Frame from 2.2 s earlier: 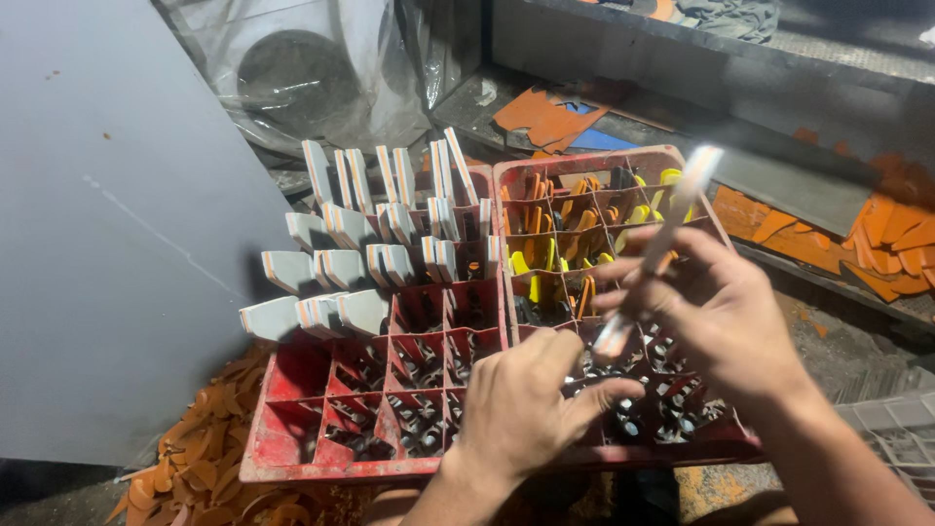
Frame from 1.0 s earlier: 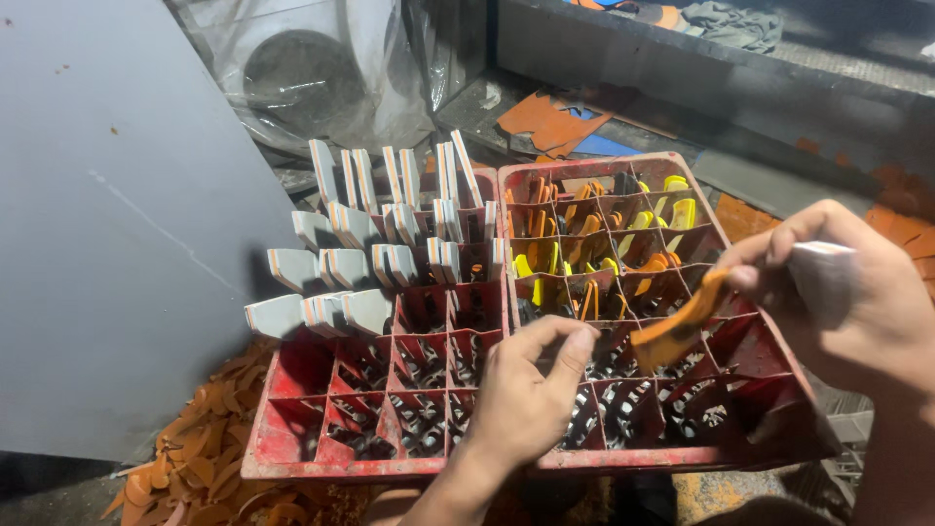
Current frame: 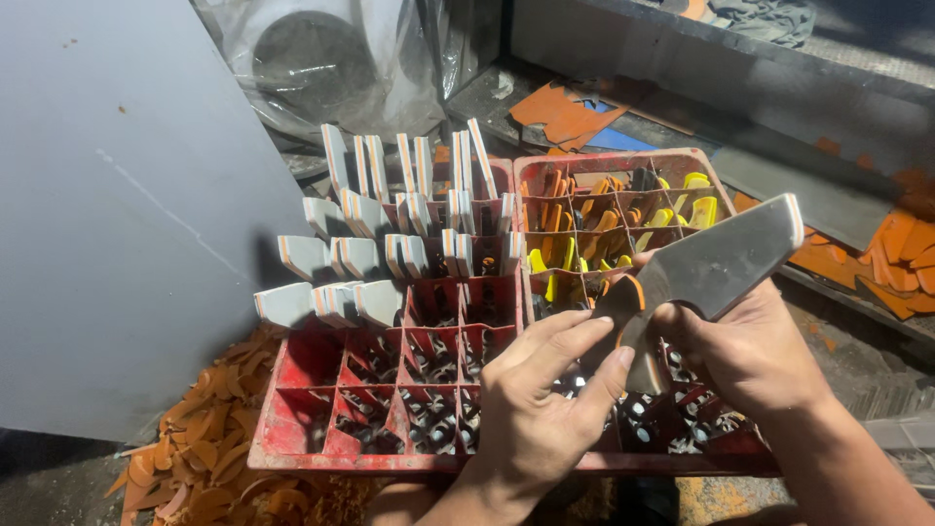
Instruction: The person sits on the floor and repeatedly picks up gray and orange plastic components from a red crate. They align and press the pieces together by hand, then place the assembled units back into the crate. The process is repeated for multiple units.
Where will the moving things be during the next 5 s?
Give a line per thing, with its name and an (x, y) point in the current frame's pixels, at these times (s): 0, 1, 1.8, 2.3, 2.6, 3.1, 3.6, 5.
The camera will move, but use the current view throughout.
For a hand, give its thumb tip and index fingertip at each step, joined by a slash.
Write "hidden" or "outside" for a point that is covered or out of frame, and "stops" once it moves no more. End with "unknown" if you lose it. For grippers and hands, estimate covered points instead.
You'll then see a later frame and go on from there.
gray layered plastic blade piece with orange stripe: (701, 278) (669, 287) (656, 276) (660, 279) (701, 281) (706, 288) (736, 313) (646, 332)
curved orange plastic handle piece: (617, 324) (608, 322) (606, 315) (611, 317) (627, 336) (631, 359) (649, 379) (625, 382)
left hand: (625, 355)/(604, 317) (617, 353)/(601, 319) (615, 346)/(605, 315) (617, 362)/(616, 328) (626, 361)/(617, 328) (640, 385)/(636, 346) (639, 403)/(633, 382) (633, 411)/(652, 406)
right hand: (660, 307)/(648, 264) (636, 323)/(616, 284) (622, 313)/(613, 280) (632, 312)/(621, 283) (657, 320)/(632, 263) (649, 318)/(638, 281) (666, 354)/(656, 313) (710, 299)/(623, 299)

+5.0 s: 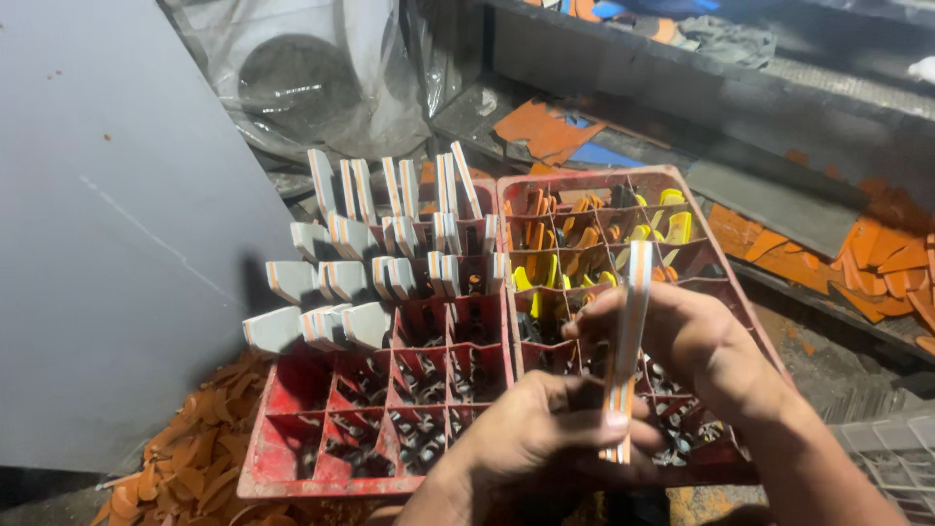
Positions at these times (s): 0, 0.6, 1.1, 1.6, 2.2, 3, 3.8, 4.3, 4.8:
gray layered plastic blade piece with orange stripe: (628, 348) (655, 377) (668, 395) (628, 340) (638, 336) (598, 356) (614, 362) (734, 350) (656, 393)
curved orange plastic handle piece: (609, 397) (618, 440) (627, 454) (592, 418) (586, 407) (570, 415) (599, 407) (687, 422) (612, 445)
left hand: (618, 426)/(637, 419) (611, 378)/(624, 354) (633, 395)/(617, 356) (561, 353)/(601, 352) (560, 338)/(607, 357) (585, 358)/(617, 399) (634, 423)/(640, 421) (665, 420)/(686, 401) (604, 384)/(622, 376)
right hand: (686, 317)/(605, 316) (767, 336)/(634, 373) (789, 336)/(641, 368) (584, 395)/(557, 335) (577, 379)/(560, 336) (623, 379)/(591, 366) (635, 362)/(594, 361) (734, 266)/(674, 357) (759, 292)/(636, 378)

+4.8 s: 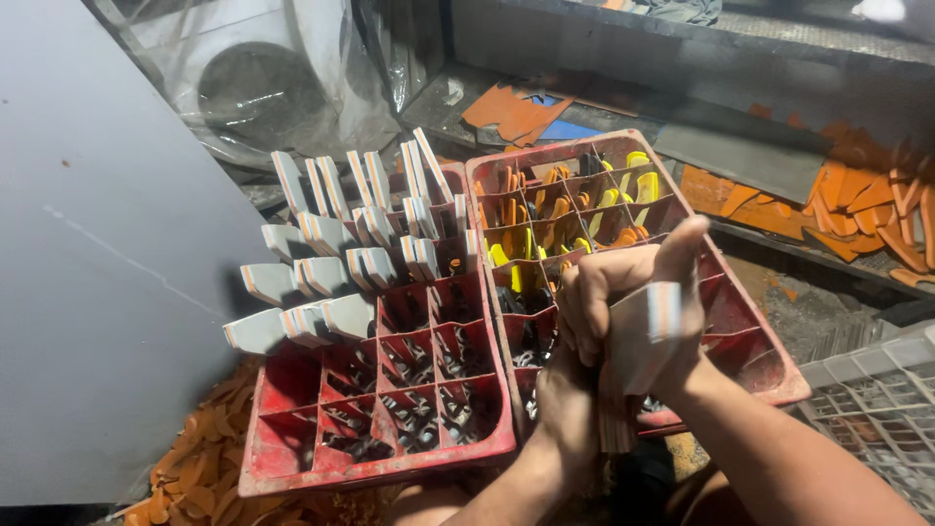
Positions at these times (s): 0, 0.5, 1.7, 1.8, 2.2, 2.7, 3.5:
gray layered plastic blade piece with orange stripe: (640, 346) (635, 317) (608, 289) (611, 286) (602, 287) (586, 277) (781, 156)
curved orange plastic handle piece: (603, 402) (600, 374) (606, 328) (610, 327) (601, 316) (577, 278) (707, 234)
left hand: (593, 347)/(610, 338) (587, 328)/(615, 316) (587, 358)/(620, 382) (576, 351)/(619, 380) (569, 343)/(616, 373) (570, 315)/(606, 323) (572, 332)/(559, 351)
right hand: (719, 230)/(617, 332) (719, 197)/(629, 294) (640, 193)/(602, 271) (634, 195)/(598, 272) (627, 211)/(570, 261) (590, 228)/(548, 270) (751, 155)/(798, 130)

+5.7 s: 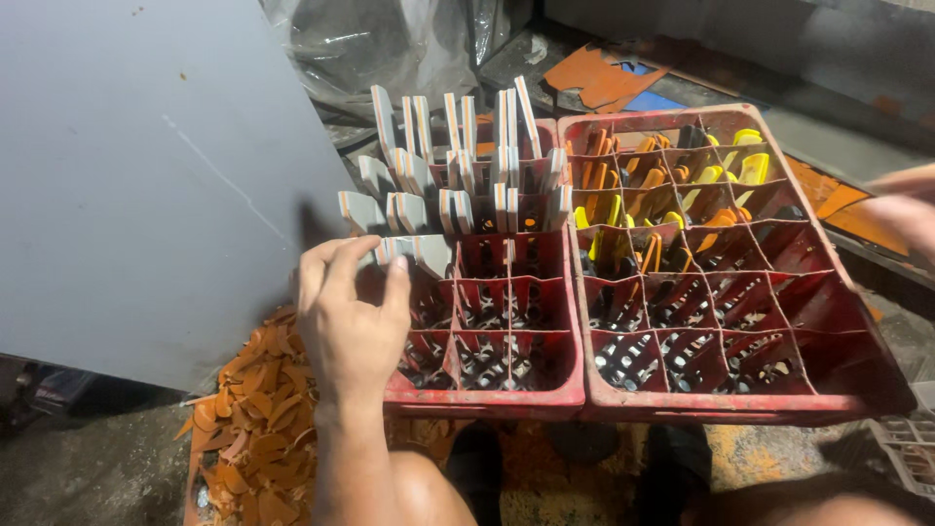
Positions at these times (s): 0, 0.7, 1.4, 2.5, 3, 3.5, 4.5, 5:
gray layered plastic blade piece with orange stripe: (431, 256) (401, 243) (622, 221) (613, 223) (616, 222) (620, 220) (607, 257) (524, 252)
left hand: (404, 263)/(382, 238) (438, 279)/(394, 255) (631, 280)/(628, 264) (616, 272)/(617, 253) (618, 269)/(621, 250) (624, 267)/(627, 251) (605, 301)/(607, 282) (576, 290)/(584, 293)
right hand: (803, 199)/(813, 181) (684, 287)/(686, 241) (690, 246)/(689, 217) (709, 221)/(733, 207) (658, 252)/(653, 235) (646, 262)/(649, 240) (659, 261)/(643, 238) (695, 214)/(692, 202)

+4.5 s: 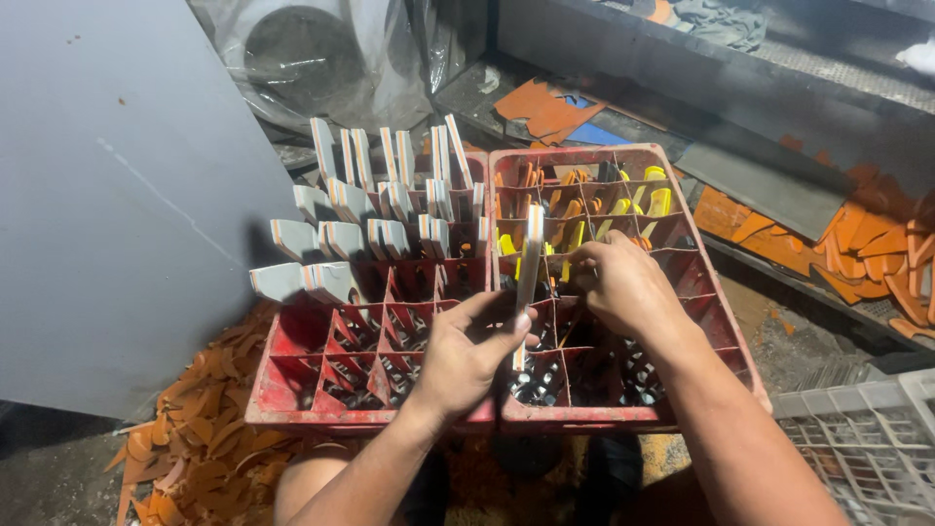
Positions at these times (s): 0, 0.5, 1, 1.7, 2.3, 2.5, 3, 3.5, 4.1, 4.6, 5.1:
gray layered plastic blade piece with orange stripe: (527, 281) (455, 275) (474, 281) (476, 278) (503, 251) (507, 250) (496, 289) (483, 319) (440, 305) (485, 340) (464, 254)
curved orange plastic handle piece: hidden hidden hidden hidden hidden (578, 242) (571, 250) (567, 268) (583, 277) (617, 244) (582, 250)
curved orange plastic piece with dark smudge: hidden hidden hidden hidden hidden (574, 241) (566, 249) (560, 268) (539, 268) (551, 293) (560, 308)
left hand: (525, 321)/(529, 303) (502, 310)/(510, 313) (526, 311)/(518, 295) (534, 315)/(523, 300) (557, 295)/(535, 275) (566, 297)/(531, 261) (565, 303)/(542, 274) (565, 313)/(553, 296) (529, 285)/(533, 283) (557, 312)/(537, 272) (482, 293)/(495, 308)
right hand: (583, 282)/(569, 261) (609, 241)/(607, 230) (583, 283)/(601, 274) (587, 247)/(604, 235) (580, 224)/(589, 215) (585, 211)/(591, 202) (554, 255)/(562, 209) (565, 275)/(556, 230) (594, 268)/(572, 222) (577, 256)/(582, 246) (560, 275)/(574, 242)

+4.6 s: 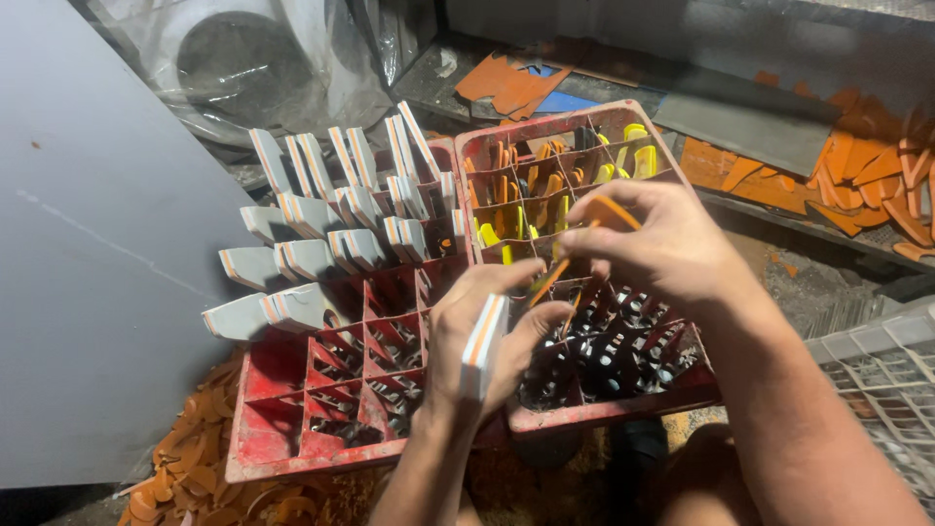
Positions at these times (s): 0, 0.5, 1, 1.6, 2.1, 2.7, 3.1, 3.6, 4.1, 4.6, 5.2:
gray layered plastic blade piece with orange stripe: (484, 346) (447, 253) (460, 255) (509, 266) (582, 215) (650, 249) (654, 260) (700, 201) (627, 253) (624, 250) (610, 251)
curved orange plastic handle piece: (611, 216) (574, 228) (582, 223) (595, 216) (560, 217) (557, 270) (554, 288) (532, 283) (571, 292) stops
curved orange plastic piece with dark smudge: (548, 282) (560, 297) (573, 312) (573, 312) (573, 312) (573, 312) (573, 312) (573, 312) hidden hidden hidden
left hand: (558, 303)/(528, 261) (473, 293)/(491, 306) (492, 303)/(513, 310) (516, 284)/(535, 253) (500, 292)/(515, 267) (591, 324)/(600, 298) (592, 338)/(589, 301) (549, 293)/(533, 255) (581, 313)/(552, 274) (584, 313)/(559, 276) (586, 316)/(562, 279)
right hand: (569, 236)/(573, 224) (554, 258)/(564, 220) (607, 187)/(582, 193) (596, 242)/(582, 217) (574, 250)/(543, 234) (647, 291)/(587, 299) (635, 319)/(576, 313) (664, 248)/(601, 229) (600, 291)/(577, 247) (602, 297)/(583, 264) (593, 299)/(573, 273)

